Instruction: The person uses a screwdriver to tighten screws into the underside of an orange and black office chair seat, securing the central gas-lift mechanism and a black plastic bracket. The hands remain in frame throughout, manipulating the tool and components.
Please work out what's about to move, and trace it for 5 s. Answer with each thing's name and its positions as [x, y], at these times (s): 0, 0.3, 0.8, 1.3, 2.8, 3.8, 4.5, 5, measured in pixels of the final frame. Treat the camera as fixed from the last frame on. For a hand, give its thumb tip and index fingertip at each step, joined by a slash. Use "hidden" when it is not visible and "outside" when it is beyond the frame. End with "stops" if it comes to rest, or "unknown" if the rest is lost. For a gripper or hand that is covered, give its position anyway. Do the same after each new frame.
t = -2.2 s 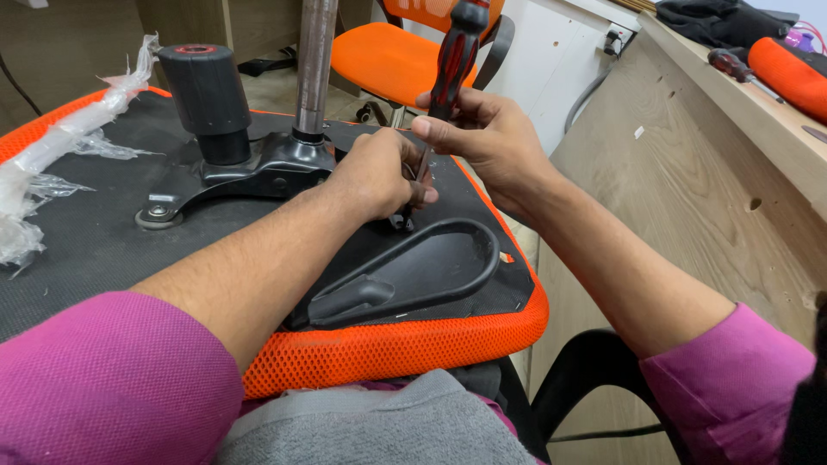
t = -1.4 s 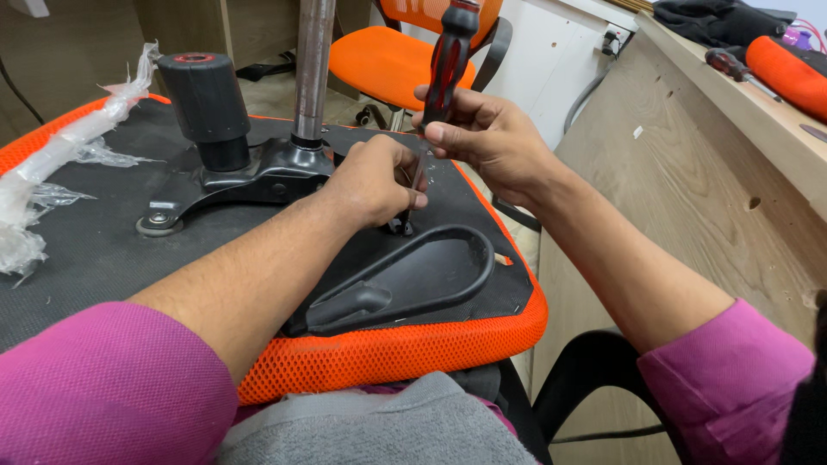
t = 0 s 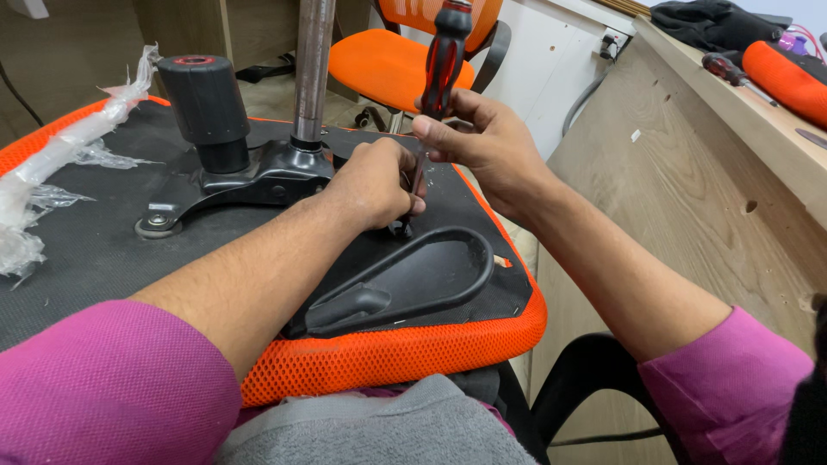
right hand: [420, 128]/[417, 111] [429, 125]/[419, 99] [428, 134]/[423, 90] [427, 134]/[426, 92] [424, 133]/[425, 110] [428, 134]/[430, 101] [431, 130]/[430, 112] [429, 129]/[427, 104]

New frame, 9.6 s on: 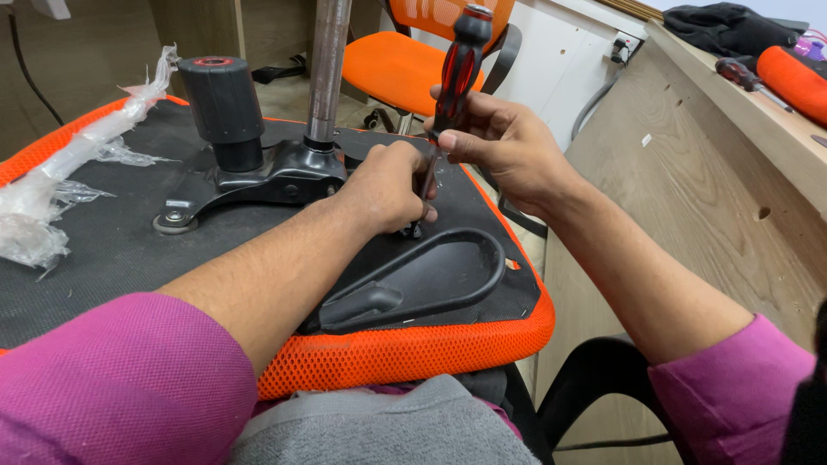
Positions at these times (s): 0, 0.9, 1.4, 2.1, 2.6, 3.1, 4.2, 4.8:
left hand: [429, 217]/[423, 196] [426, 205]/[423, 197] [432, 215]/[424, 197] [429, 212]/[424, 198] [427, 213]/[423, 197] [429, 215]/[422, 197] [421, 211]/[421, 199] [422, 232]/[416, 201]

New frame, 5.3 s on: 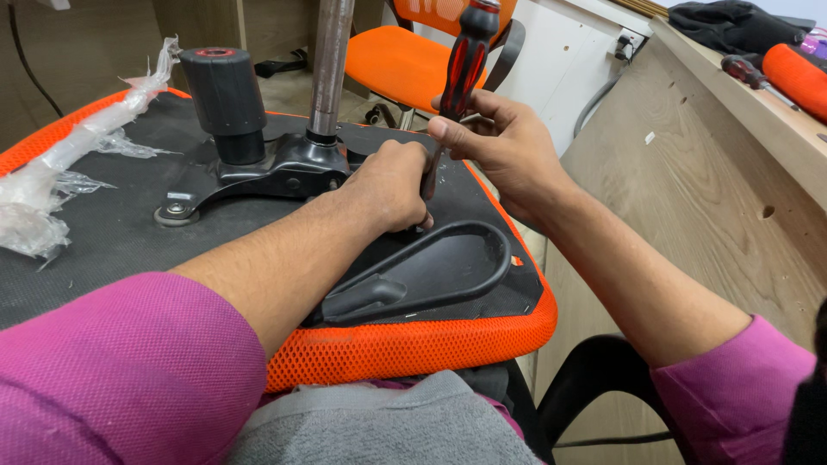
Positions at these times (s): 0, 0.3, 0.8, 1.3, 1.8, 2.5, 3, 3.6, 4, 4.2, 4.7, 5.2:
left hand: [429, 231]/[418, 198] [430, 224]/[419, 196] [428, 213]/[425, 193] [430, 214]/[427, 192] [430, 211]/[426, 190] [424, 228]/[417, 198] [428, 219]/[423, 194] [428, 221]/[424, 192] [428, 223]/[422, 194] [428, 218]/[422, 194] [429, 214]/[423, 191] [431, 202]/[429, 191]
right hand: [436, 128]/[436, 112] [450, 127]/[443, 99] [445, 123]/[444, 108] [451, 126]/[445, 98] [451, 132]/[446, 96] [446, 131]/[443, 101] [445, 132]/[439, 102] [440, 129]/[435, 105] [436, 132]/[437, 108] [444, 129]/[438, 105] stops

